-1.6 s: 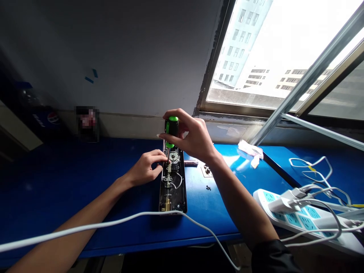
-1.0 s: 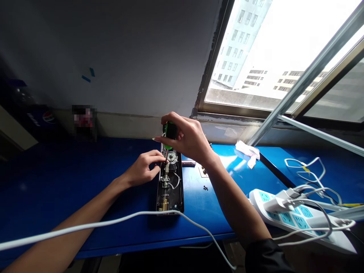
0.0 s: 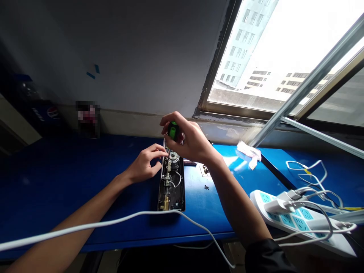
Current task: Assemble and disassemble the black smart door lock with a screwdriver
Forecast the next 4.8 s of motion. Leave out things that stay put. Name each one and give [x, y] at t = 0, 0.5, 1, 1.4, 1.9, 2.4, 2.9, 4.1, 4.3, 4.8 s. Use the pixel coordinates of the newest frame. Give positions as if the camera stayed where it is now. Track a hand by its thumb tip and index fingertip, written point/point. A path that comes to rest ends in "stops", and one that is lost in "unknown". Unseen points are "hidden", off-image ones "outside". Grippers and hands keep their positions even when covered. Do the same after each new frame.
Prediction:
right hand: [169, 139]/[161, 127] [172, 137]/[167, 126] [169, 134]/[164, 124] [168, 137]/[163, 123] [170, 136]/[164, 125] [171, 139]/[159, 123] [170, 137]/[162, 123] [173, 138]/[165, 122] [170, 136]/[166, 122] [177, 139]/[165, 122]

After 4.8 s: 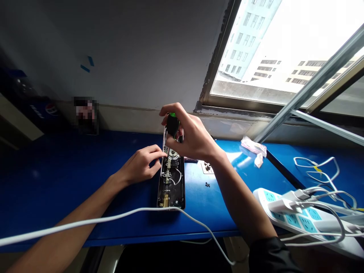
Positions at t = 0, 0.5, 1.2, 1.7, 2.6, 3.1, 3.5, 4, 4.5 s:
green and black screwdriver: [172, 130] [177, 128] [223, 143] [228, 144] [172, 137] [166, 139] [169, 141] [170, 141] [170, 138]
left hand: [159, 160]/[168, 157] [162, 161]/[170, 157] [193, 168]/[197, 171] [200, 163]/[203, 166] [156, 162]/[167, 159] stops
right hand: [174, 136]/[160, 117] [182, 131]/[169, 112] [221, 145]/[212, 133] [225, 145]/[218, 134] [173, 139]/[163, 125] [153, 141]/[163, 133] [157, 141]/[157, 131] [165, 141]/[147, 124] [160, 140]/[152, 130]

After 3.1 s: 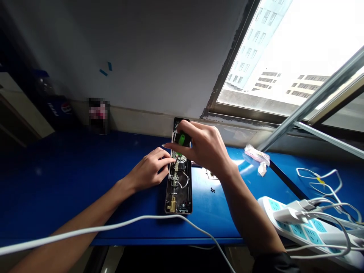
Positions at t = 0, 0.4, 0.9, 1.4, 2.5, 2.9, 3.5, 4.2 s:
green and black screwdriver: [181, 143] [183, 144] [184, 144] [185, 142] [183, 141] [184, 142] [191, 136] [232, 154]
left hand: [167, 165]/[176, 162] [167, 164]/[175, 162] [167, 164]/[174, 165] [168, 165]/[175, 164] [166, 162]/[173, 161] [166, 164]/[173, 164] [173, 165]/[177, 161] [202, 166]/[202, 171]
right hand: [169, 143]/[177, 136] [173, 143]/[173, 134] [180, 144]/[165, 127] [175, 143]/[168, 133] [176, 144]/[168, 133] [180, 147]/[167, 129] [190, 138]/[180, 122] [229, 154]/[219, 144]

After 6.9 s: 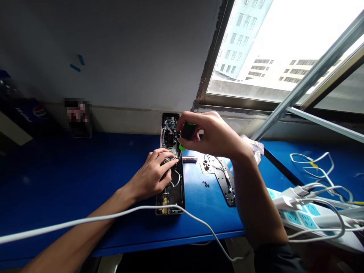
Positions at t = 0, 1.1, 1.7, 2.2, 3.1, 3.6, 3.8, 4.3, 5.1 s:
green and black screwdriver: [185, 139] [188, 140] [189, 138] [187, 140] [184, 141] [186, 139] [192, 136] [225, 132] [237, 145]
left hand: [169, 170]/[179, 161] [169, 168]/[180, 159] [170, 167]/[180, 159] [169, 167]/[180, 159] [169, 167]/[178, 158] [169, 167]/[177, 158] [174, 167]/[178, 157] [186, 160]/[187, 161] unknown
right hand: [185, 140]/[180, 135] [184, 140]/[177, 136] [181, 139]/[177, 134] [178, 138]/[178, 136] [178, 145]/[171, 132] [185, 139]/[175, 132] [192, 136]/[181, 127] [223, 130]/[213, 120] [233, 144]/[227, 135]

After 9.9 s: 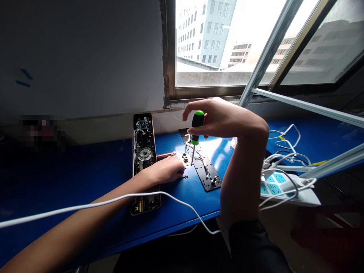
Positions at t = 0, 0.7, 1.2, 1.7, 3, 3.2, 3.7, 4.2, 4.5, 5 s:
green and black screwdriver: [196, 133] [197, 133] [177, 133] [154, 130] [159, 175] stops
black smart door lock body: [145, 162] [145, 162] [145, 162] [145, 162] [143, 175] [143, 176] stops
left hand: [181, 176]/[179, 180] [182, 176]/[183, 180] [157, 165]/[164, 163] [134, 151]/[135, 148] [131, 168]/[128, 135] [131, 164]/[127, 134] [125, 143]/[124, 132] stops
right hand: [191, 133]/[185, 123] [192, 133]/[186, 123] [179, 133]/[175, 126] [160, 131]/[163, 128] [159, 162]/[162, 158] [151, 149]/[150, 148] [129, 134]/[124, 135] [130, 141]/[127, 139] [131, 139]/[129, 139] [131, 138]/[130, 140]

